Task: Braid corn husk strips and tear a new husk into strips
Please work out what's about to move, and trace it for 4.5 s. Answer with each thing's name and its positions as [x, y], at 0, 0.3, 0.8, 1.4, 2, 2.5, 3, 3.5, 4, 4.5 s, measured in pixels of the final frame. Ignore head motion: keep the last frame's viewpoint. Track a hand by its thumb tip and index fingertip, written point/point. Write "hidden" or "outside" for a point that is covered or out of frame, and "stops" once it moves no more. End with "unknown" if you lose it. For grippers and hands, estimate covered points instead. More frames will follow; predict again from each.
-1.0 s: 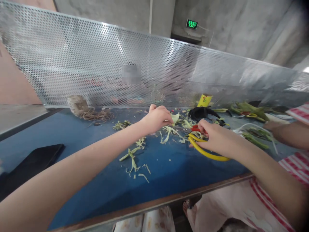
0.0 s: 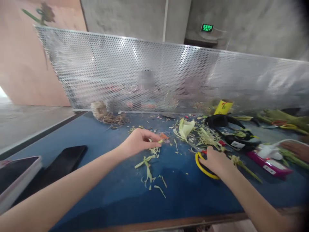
braided corn husk piece: [147, 168] [147, 168] [144, 163] [139, 156] [138, 159] [143, 154] [142, 153] [140, 158] [142, 158] [142, 154]
small folded green husk bit: [160, 141] [138, 154] [133, 152] [133, 151] [133, 151] [134, 151] [132, 148] [138, 156] [140, 156] [140, 153]
left hand: [161, 145]/[161, 143] [138, 156]/[138, 155] [132, 153]/[133, 154] [135, 154]/[136, 150] [135, 153]/[134, 156] [134, 153]/[135, 155] [134, 153]/[130, 148] [139, 160]/[131, 153] [140, 159]/[134, 155] [138, 155]/[134, 146]
right hand: [201, 157]/[207, 156] [187, 156]/[194, 160] [145, 165]/[151, 166] [144, 159]/[143, 158] [140, 162]/[138, 162] [143, 156]/[142, 158] [143, 155]/[143, 154] [140, 165]/[138, 160] [139, 163]/[142, 160] [141, 158]/[142, 158]

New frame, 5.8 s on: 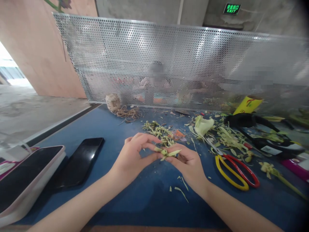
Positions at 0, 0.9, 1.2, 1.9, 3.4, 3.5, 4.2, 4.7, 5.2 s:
braided corn husk piece: [169, 154] [169, 150] [170, 151] [169, 151] [170, 148] [170, 148] [172, 150] [168, 150] [162, 148]
left hand: [160, 154]/[159, 145] [156, 152]/[158, 147] [157, 156]/[164, 142] [158, 147]/[156, 143] [155, 157]/[167, 154] [156, 157]/[167, 154] [162, 155]/[166, 154] [157, 155]/[159, 158] [156, 155]/[158, 158]
right hand: [166, 159]/[165, 157] [164, 155]/[164, 151] [165, 153]/[167, 152] [167, 155]/[163, 150] [167, 150]/[168, 152] [166, 151]/[167, 152] [167, 155]/[169, 158] [163, 151]/[165, 157] [163, 158]/[159, 147]

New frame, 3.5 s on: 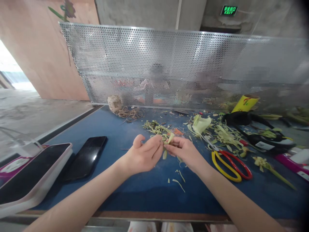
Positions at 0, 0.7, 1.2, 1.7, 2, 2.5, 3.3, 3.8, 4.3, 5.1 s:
braided corn husk piece: [168, 143] [169, 145] [165, 144] [160, 143] [161, 150] [162, 150] [169, 168] [162, 154] [165, 156] [165, 145]
short thin wire: [125, 149] [125, 149] [125, 149] [125, 149] [125, 149] [125, 149] [133, 136] [140, 125] [154, 143] hidden
left hand: [154, 151]/[164, 148] [160, 149]/[164, 148] [155, 149]/[158, 152] [154, 149]/[157, 152] [157, 153]/[158, 156] [156, 153]/[158, 157] [161, 172]/[155, 173] [147, 157]/[152, 153] [152, 148]/[158, 150] [155, 148]/[159, 149]
right hand: [164, 146]/[165, 147] [165, 149]/[167, 152] [161, 145]/[163, 151] [161, 152]/[157, 142] [160, 153]/[157, 148] [161, 154]/[157, 145] [124, 153]/[129, 151] [150, 125]/[150, 127] [160, 144]/[158, 145] [163, 155]/[161, 134]

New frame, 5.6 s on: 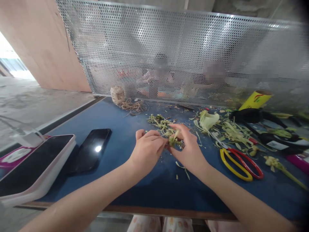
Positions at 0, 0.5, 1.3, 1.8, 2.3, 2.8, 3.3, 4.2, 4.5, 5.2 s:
braided corn husk piece: [174, 140] [177, 141] [174, 138] [174, 141] [175, 140] [175, 142] [177, 155] [179, 163] stops
left hand: [164, 141]/[166, 145] [166, 144]/[167, 148] [166, 144]/[171, 147] [167, 142]/[171, 145] [168, 140]/[171, 145] [168, 145]/[171, 150] [167, 153]/[170, 160] [171, 163]/[173, 170] [168, 161]/[172, 168] [172, 164]/[173, 172]
right hand: [169, 146]/[170, 127] [170, 143]/[168, 142] [175, 147]/[169, 149] [175, 137]/[172, 135] [177, 135]/[172, 129] [174, 139]/[169, 138] [180, 152]/[173, 154] [179, 156]/[175, 160] [177, 156]/[176, 162] [177, 153]/[170, 158]

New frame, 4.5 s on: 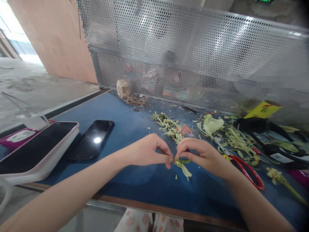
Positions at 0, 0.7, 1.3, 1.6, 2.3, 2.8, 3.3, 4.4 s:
braided corn husk piece: [181, 164] [182, 164] [182, 163] [184, 169] [183, 149] [187, 149] [186, 150] [188, 152]
left hand: [170, 160]/[173, 167] [175, 163]/[175, 171] [173, 161]/[175, 168] [174, 167]/[175, 176] [173, 147]/[179, 147] [176, 149]/[185, 146] [175, 145]/[186, 143] [175, 146]/[188, 146]
right hand: [180, 155]/[178, 162] [180, 153]/[173, 157] [180, 155]/[175, 156] [181, 160]/[179, 163] [186, 143]/[186, 136] [184, 140]/[184, 131] [183, 141]/[182, 132] [186, 142]/[183, 129]

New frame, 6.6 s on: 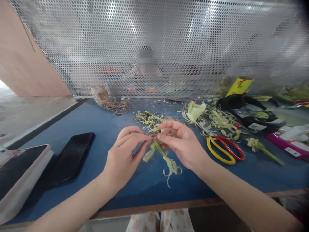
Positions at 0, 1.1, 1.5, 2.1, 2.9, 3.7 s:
braided corn husk piece: [160, 150] [162, 150] [160, 152] [160, 153] [159, 145] [159, 142]
right hand: [159, 136]/[160, 130] [159, 139]/[160, 133] [159, 140]/[160, 135] [162, 137]/[161, 131] [154, 144]/[153, 137] [155, 144]/[155, 138]

